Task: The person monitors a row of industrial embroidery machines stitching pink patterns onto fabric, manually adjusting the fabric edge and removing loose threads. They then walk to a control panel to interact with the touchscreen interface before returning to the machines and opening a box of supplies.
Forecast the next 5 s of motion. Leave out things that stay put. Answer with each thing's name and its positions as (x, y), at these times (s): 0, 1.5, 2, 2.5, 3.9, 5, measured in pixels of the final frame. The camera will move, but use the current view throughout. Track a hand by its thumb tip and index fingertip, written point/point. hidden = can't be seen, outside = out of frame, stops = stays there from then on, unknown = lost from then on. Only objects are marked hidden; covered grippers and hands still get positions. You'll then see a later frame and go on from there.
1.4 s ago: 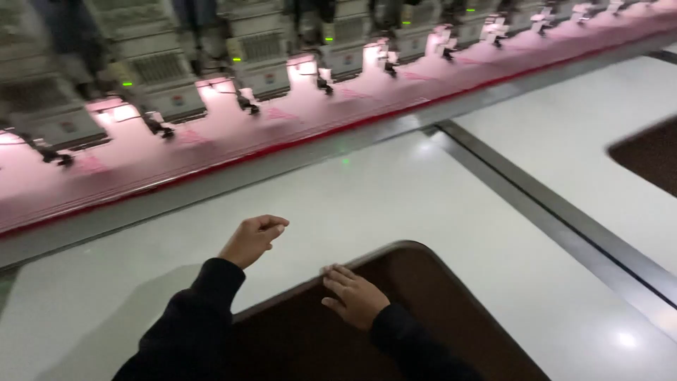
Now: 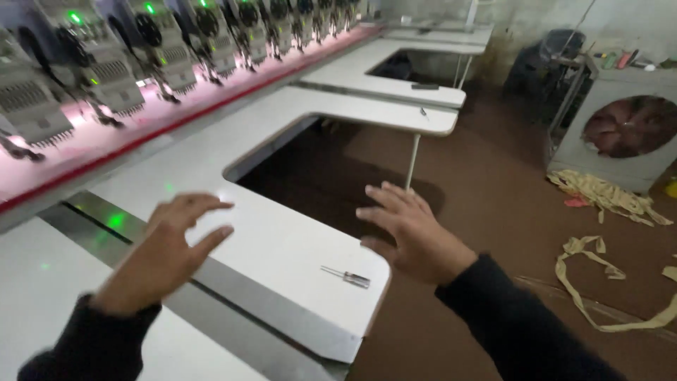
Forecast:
left hand: (229, 233)/(232, 209) (238, 94)/(227, 93) (186, 94)/(174, 97) (148, 112)/(131, 109) (50, 151)/(28, 154) (56, 153)/(40, 159)
right hand: (365, 244)/(357, 215) (264, 88)/(251, 83) (207, 91)/(193, 91) (160, 108)/(146, 107) (54, 163)/(63, 160) (68, 160)/(73, 162)

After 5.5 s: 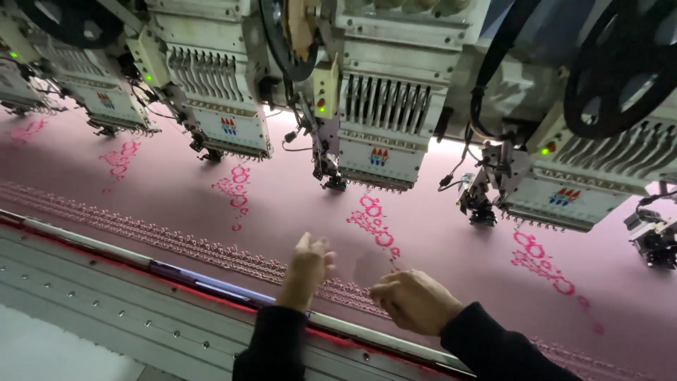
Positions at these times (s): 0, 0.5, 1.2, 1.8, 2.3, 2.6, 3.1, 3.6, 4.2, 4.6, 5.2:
left hand: (328, 243)/(310, 237) (374, 281)/(391, 289) (489, 301)/(512, 307) (556, 309)/(544, 339) (663, 322)/(649, 353) (613, 349)/(593, 357) (518, 362)/(510, 371) (522, 357)/(508, 347) (558, 347)/(547, 359) (507, 311)/(502, 323) (513, 359)/(516, 349)
right hand: (388, 292)/(386, 312) (432, 292)/(430, 310) (540, 347)/(492, 335) (584, 351)/(568, 322) outside outside outside outside/(604, 352) outside/(605, 358) stops

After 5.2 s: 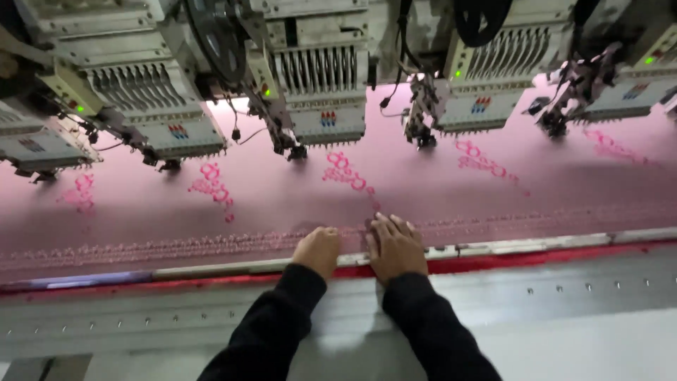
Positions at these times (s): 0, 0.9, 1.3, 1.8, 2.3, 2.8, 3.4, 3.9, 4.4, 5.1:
loose pink thread: hidden hidden hidden hidden hidden (371, 235) (298, 233) (358, 237) (352, 233) (327, 231)
left hand: (333, 248)/(336, 241) (352, 250)/(358, 250) (360, 240)/(360, 239) (355, 232)/(356, 231) (365, 244)/(366, 246) (365, 234)/(364, 236) (292, 235)/(294, 232) (348, 243)/(359, 240) (346, 231)/(350, 230) (319, 236)/(322, 234)
right hand: (367, 238)/(373, 224) (374, 246)/(374, 224) (374, 241)/(374, 222) (374, 246)/(375, 227) (378, 245)/(375, 228) (385, 241)/(373, 231) (380, 236)/(373, 231) (391, 235)/(373, 224) (386, 236)/(372, 229) (379, 236)/(374, 236)

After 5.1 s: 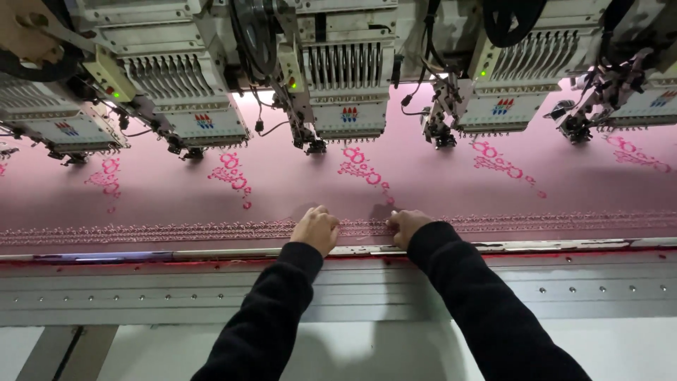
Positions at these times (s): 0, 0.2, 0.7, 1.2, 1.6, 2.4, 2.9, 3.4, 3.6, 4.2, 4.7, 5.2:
loose pink thread: (344, 223) (350, 224) (320, 223) (273, 223) (268, 226) (270, 225) (269, 226) (275, 224) (285, 221) (283, 225) (273, 226) (265, 225)
left hand: (336, 228)/(339, 226) (339, 230)/(339, 226) (306, 232)/(309, 221) (257, 222)/(258, 220) (259, 234)/(261, 233) (257, 240)/(264, 241) (258, 226)/(257, 228) (264, 225)/(263, 225) (278, 232)/(279, 226) (273, 223)/(273, 223) (236, 224)/(240, 224) (230, 223)/(231, 222)
right hand: (395, 231)/(389, 231) (395, 232)/(389, 232) (382, 234)/(384, 225) (293, 248)/(292, 241) (282, 226)/(281, 219) (278, 220)/(281, 220) (284, 222)/(274, 228) (296, 221)/(286, 214) (293, 228)/(289, 224) (292, 219)/(291, 222) (288, 230)/(287, 216) (283, 221)/(283, 221)

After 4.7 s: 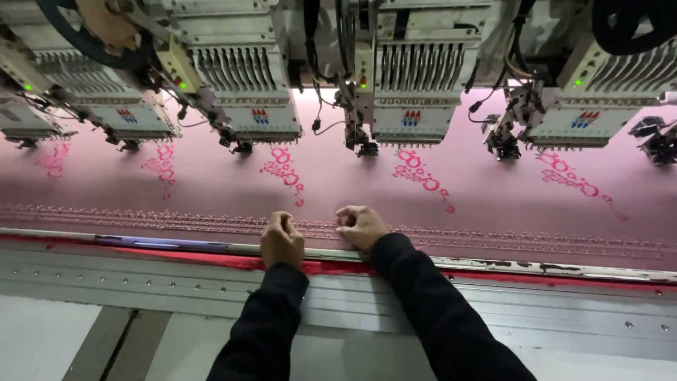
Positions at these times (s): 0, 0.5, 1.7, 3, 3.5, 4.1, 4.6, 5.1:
loose pink thread: (323, 225) (316, 223) (306, 228) (567, 368) outside hidden hidden hidden
left hand: (287, 221)/(290, 220) (282, 219)/(284, 218) (286, 221)/(286, 218) (546, 347)/(556, 342) outside outside outside unknown
right hand: (338, 230)/(336, 216) (334, 221)/(333, 221) (313, 224)/(310, 223) (576, 373)/(576, 378) outside outside outside unknown

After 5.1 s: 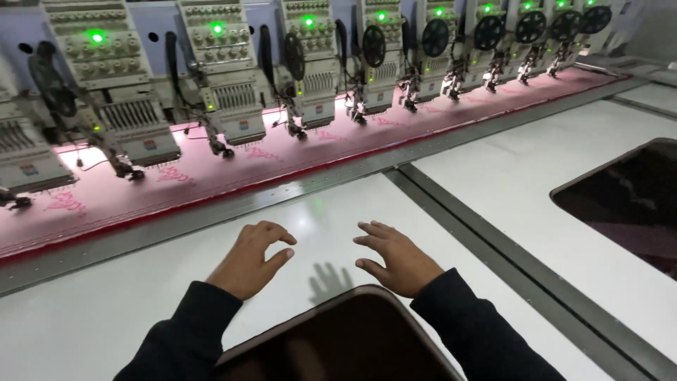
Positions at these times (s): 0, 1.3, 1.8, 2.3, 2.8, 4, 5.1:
left hand: (290, 251)/(293, 247) (363, 147)/(368, 148) (455, 150)/(457, 151) (590, 182)/(585, 183) outside unknown
right hand: (354, 262)/(355, 242) (414, 155)/(417, 148) (521, 172)/(519, 164) (647, 202)/(637, 189) outside unknown

